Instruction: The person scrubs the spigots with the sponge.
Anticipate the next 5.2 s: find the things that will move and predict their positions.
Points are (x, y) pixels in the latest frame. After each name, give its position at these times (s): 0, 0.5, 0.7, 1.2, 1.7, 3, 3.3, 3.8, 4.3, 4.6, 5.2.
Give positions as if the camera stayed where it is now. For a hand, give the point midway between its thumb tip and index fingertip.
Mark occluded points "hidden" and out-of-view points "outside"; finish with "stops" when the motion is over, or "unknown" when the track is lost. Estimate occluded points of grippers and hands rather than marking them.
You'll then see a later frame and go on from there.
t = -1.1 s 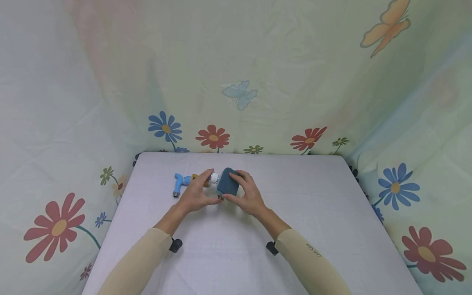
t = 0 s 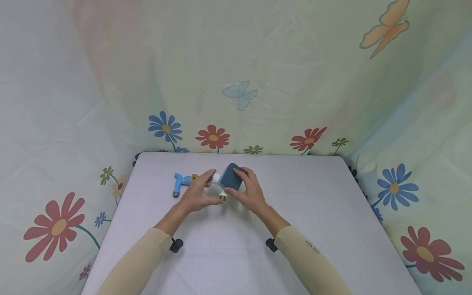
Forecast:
dark blue sponge: (232, 177) (236, 175) (237, 174) (240, 173) (241, 173) (242, 172) (240, 174) stops
white spigot: (221, 186) (224, 187) (224, 186) (225, 185) (225, 185) (223, 187) (215, 195) (209, 201) (204, 203) (202, 205) (197, 210)
left hand: (231, 185) (232, 186) (233, 186) (234, 186) (234, 186) (231, 188) (223, 196) (216, 202) (211, 205) (210, 208) (206, 213)
right hand: (240, 180) (244, 177) (246, 175) (249, 174) (250, 174) (251, 172) (249, 175) (247, 178) (248, 179) unknown

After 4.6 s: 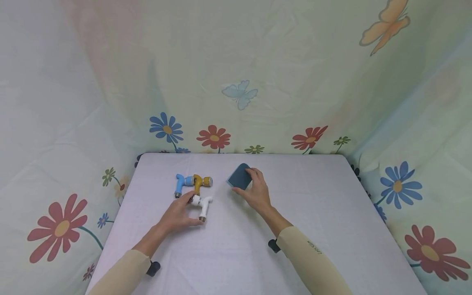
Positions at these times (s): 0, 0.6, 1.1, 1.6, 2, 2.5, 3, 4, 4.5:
white spigot: (204, 205) (199, 210) (196, 213) stops
left hand: (211, 208) (207, 214) (206, 217) (203, 204) (202, 192) (203, 182) (202, 182) (208, 186) (208, 187)

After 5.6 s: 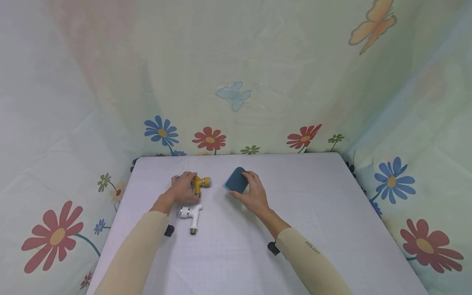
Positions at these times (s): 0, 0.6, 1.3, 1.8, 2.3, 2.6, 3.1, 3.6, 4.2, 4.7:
dark blue sponge: (237, 180) (237, 181) (237, 181) (236, 181) (236, 182) (233, 182) (231, 182) (230, 182) (226, 185) (225, 184)
yellow spigot: (199, 184) (206, 182) (205, 184) (206, 184) (209, 184) (211, 184) (214, 184) stops
left hand: (209, 186) (216, 181) (214, 183) (215, 185) (217, 184) (219, 183) (224, 184) (225, 184) (225, 187) (227, 188)

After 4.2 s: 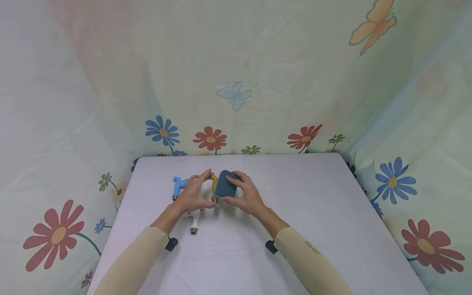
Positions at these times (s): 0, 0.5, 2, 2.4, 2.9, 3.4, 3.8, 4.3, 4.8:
right hand: (235, 188) (234, 188) (236, 182) (237, 180) (240, 179) (239, 179) (236, 182) (234, 186) (233, 187)

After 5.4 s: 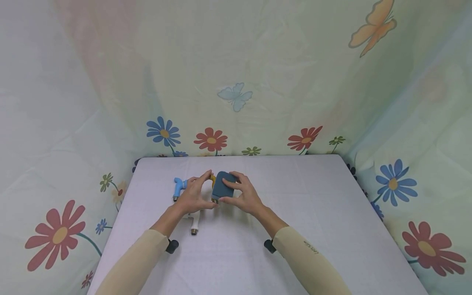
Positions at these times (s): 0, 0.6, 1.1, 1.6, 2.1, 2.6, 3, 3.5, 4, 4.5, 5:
dark blue sponge: (223, 185) (224, 185) (224, 183) (225, 181) (227, 179) (229, 177) (232, 176) (232, 176) (234, 177) (233, 178) (226, 182)
yellow spigot: (214, 182) (213, 181) (215, 195) (216, 195) (217, 194) (218, 192) (218, 191) (219, 191) (220, 190) (217, 189) (213, 186)
right hand: (232, 190) (231, 189) (232, 187) (233, 185) (234, 183) (236, 181) (238, 180) (238, 179) (241, 179) (240, 180) (234, 186)

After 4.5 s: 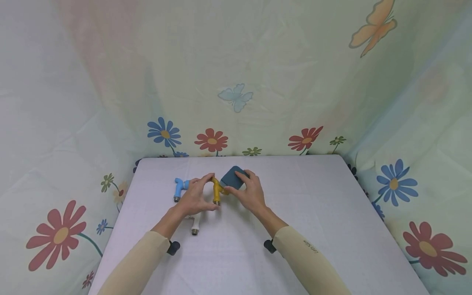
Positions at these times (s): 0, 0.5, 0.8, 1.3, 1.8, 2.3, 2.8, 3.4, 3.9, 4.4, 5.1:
dark blue sponge: (234, 179) (227, 183) (225, 185) (224, 185) (225, 184) (227, 182) (228, 181) (230, 180) (231, 180) stops
right hand: (241, 180) (234, 187) (233, 189) (232, 189) (233, 188) (234, 186) (236, 185) (237, 183) (238, 182) stops

